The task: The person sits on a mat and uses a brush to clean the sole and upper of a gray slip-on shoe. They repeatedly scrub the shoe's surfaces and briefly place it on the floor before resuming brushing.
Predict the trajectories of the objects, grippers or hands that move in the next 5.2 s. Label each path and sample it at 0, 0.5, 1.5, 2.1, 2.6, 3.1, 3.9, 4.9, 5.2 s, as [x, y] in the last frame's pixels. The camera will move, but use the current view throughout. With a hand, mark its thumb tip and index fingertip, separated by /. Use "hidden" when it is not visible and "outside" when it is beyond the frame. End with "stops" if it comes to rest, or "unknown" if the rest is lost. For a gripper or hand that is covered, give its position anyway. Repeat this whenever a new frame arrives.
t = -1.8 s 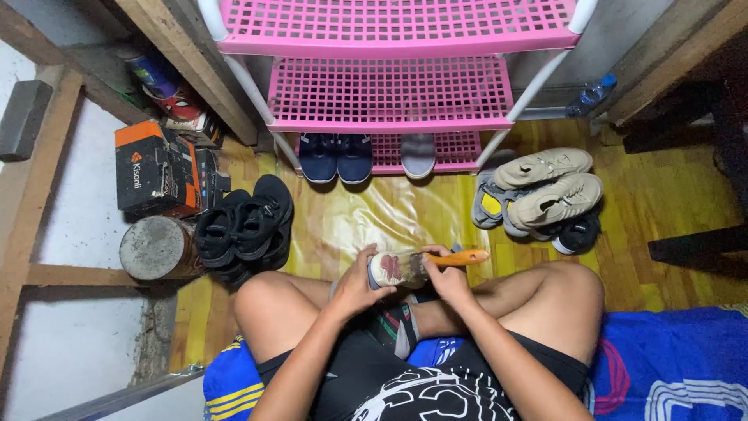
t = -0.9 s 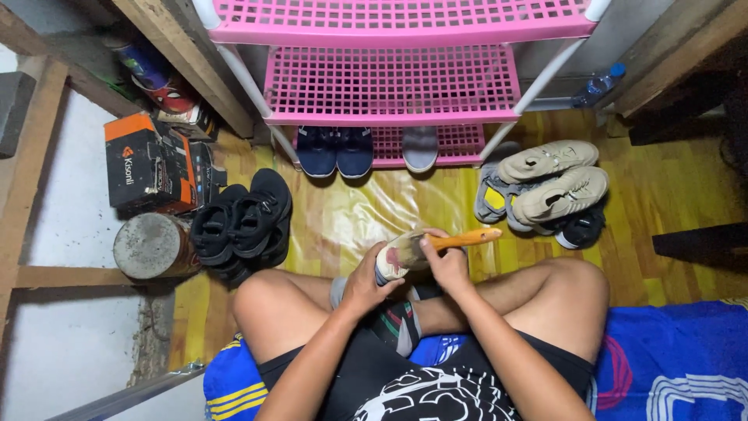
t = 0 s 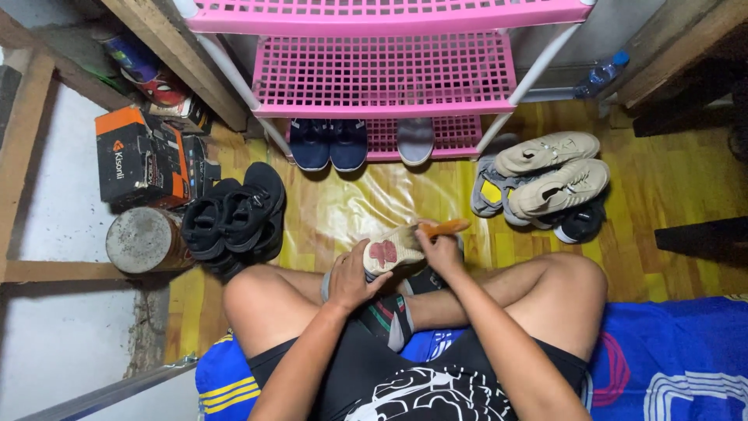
paintbrush with orange handle: [435, 230] [420, 254] [440, 241] [439, 242] [443, 247] [431, 243] [438, 231] [415, 260] [439, 239]
right hand: [411, 228]/[419, 224] [391, 251]/[391, 238] [421, 241]/[425, 232] [425, 242]/[426, 232] [424, 244]/[423, 233] [405, 245]/[410, 240] [420, 232]/[428, 238] [385, 265]/[386, 257] [421, 242]/[430, 236]

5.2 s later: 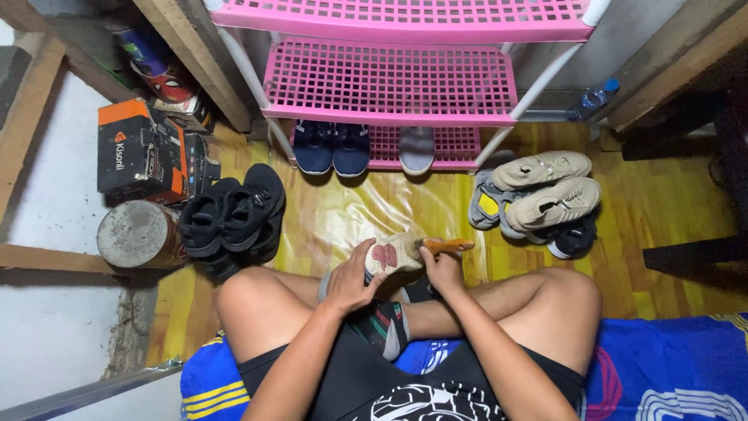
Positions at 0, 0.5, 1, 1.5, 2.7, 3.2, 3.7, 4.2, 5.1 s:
paintbrush with orange handle: [438, 246] [433, 239] [426, 249] [423, 256] [425, 256] [426, 250] [441, 240] [439, 239] [437, 245]
right hand: [421, 249]/[429, 243] [415, 245]/[422, 240] [394, 238]/[403, 247] [397, 263]/[402, 257] [407, 267]/[414, 263] [407, 252]/[417, 258] [425, 243]/[432, 239] [421, 242]/[426, 238] [424, 256]/[436, 262]

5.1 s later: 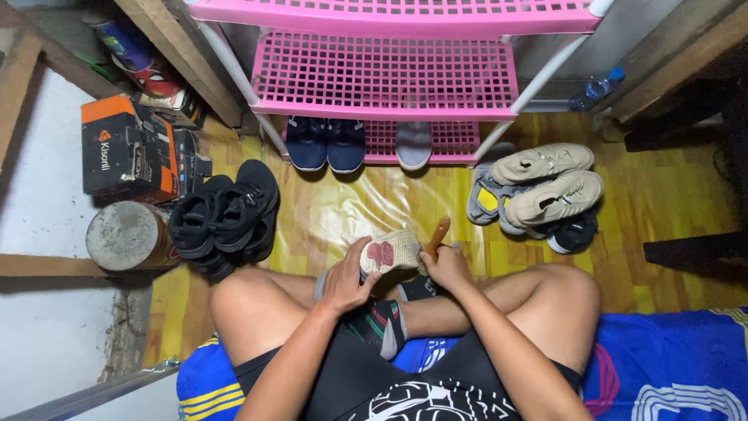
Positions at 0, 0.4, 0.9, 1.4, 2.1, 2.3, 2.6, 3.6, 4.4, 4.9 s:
paintbrush with orange handle: [435, 242] [441, 233] [426, 236] [430, 243] [442, 239] [450, 239] [439, 248] [450, 243] [445, 260] [446, 246]
left hand: [380, 272]/[370, 238] [381, 271]/[370, 236] [381, 271]/[370, 237] [382, 273]/[372, 237] [381, 272]/[371, 238] [382, 274]/[372, 239] [383, 274]/[373, 238] [387, 284]/[377, 244] stops
right hand: [422, 254]/[434, 259] [430, 236]/[440, 243] [404, 243]/[417, 252] [409, 249]/[419, 256] [420, 242]/[429, 242] [433, 244]/[443, 253] [414, 254]/[424, 264] [431, 245]/[442, 256] [412, 257]/[423, 248] [423, 252]/[430, 255]

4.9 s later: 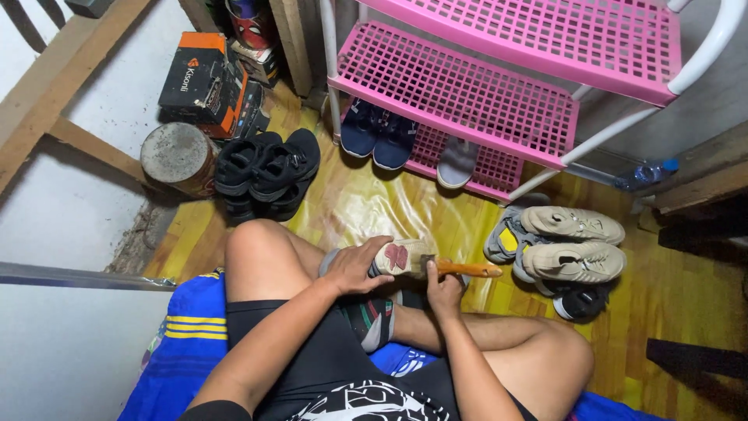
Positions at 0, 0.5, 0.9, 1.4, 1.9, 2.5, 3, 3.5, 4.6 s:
gray slip-on shoe with cream and red sole: [404, 258] [407, 266] [404, 266] [403, 264] [405, 263] [404, 263] [408, 265] [416, 242] [390, 236]
paintbrush with orange handle: [453, 268] [452, 270] [450, 285] [434, 294] [444, 293] [450, 284] [466, 269] [491, 252] [437, 239]
left hand: [390, 279]/[392, 239] [393, 290]/[398, 243] [394, 293]/[400, 248] [392, 292]/[397, 247] [391, 289]/[396, 244] [393, 289]/[395, 243] [404, 289]/[403, 243] [415, 269]/[417, 221] [379, 258]/[375, 219]
right hand: [430, 265]/[435, 271] [426, 260]/[436, 263] [424, 271]/[432, 267] [409, 278]/[411, 271] [415, 281]/[421, 279] [422, 278]/[427, 277] [442, 263]/[444, 277] [462, 248]/[469, 249] [414, 238]/[421, 249]

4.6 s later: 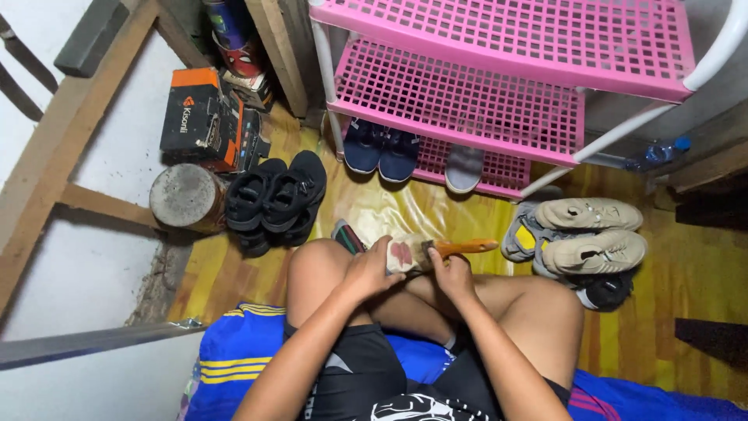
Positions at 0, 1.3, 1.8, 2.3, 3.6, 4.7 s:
gray slip-on shoe with cream and red sole: [408, 255] [426, 289] [426, 290] [437, 294] stops
paintbrush with orange handle: [453, 249] [459, 307] [481, 298] [490, 293] [499, 297] [488, 294]
left hand: [400, 279]/[391, 239] [405, 323]/[401, 271] [409, 321]/[399, 269] [419, 326]/[412, 272] stops
right hand: [431, 251]/[439, 260] [426, 309]/[437, 306] [445, 290]/[462, 284] [471, 294]/[481, 297] [465, 289]/[483, 285] [462, 289]/[466, 280]

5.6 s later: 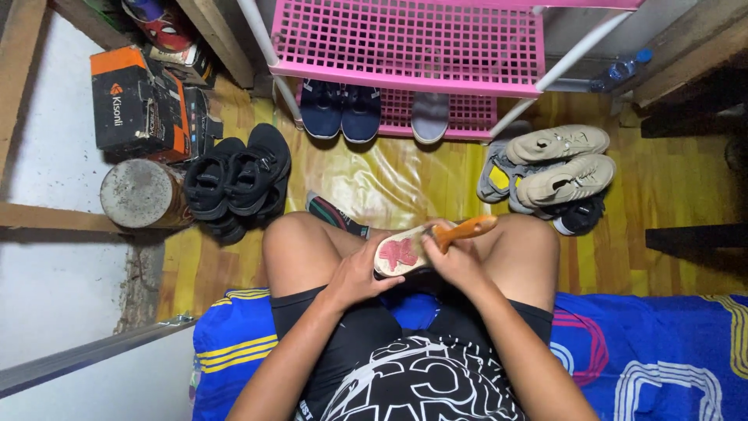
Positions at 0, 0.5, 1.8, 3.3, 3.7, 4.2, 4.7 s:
gray slip-on shoe with cream and red sole: [409, 249] [414, 250] [414, 253] [425, 253] [418, 251] [416, 251] [421, 244]
paintbrush with orange handle: [453, 233] [447, 246] [460, 221] [427, 241] [465, 249] [474, 223] [504, 216]
left hand: [403, 283]/[393, 232] [405, 285]/[394, 233] [398, 274]/[388, 228] [398, 278]/[396, 227] [400, 280]/[393, 229] [398, 277]/[387, 231] [398, 263]/[384, 222]
right hand: [425, 238]/[425, 226] [415, 248]/[413, 236] [444, 222]/[452, 229] [391, 246]/[392, 236] [432, 242]/[438, 237] [444, 217]/[453, 234] [467, 215]/[474, 225]

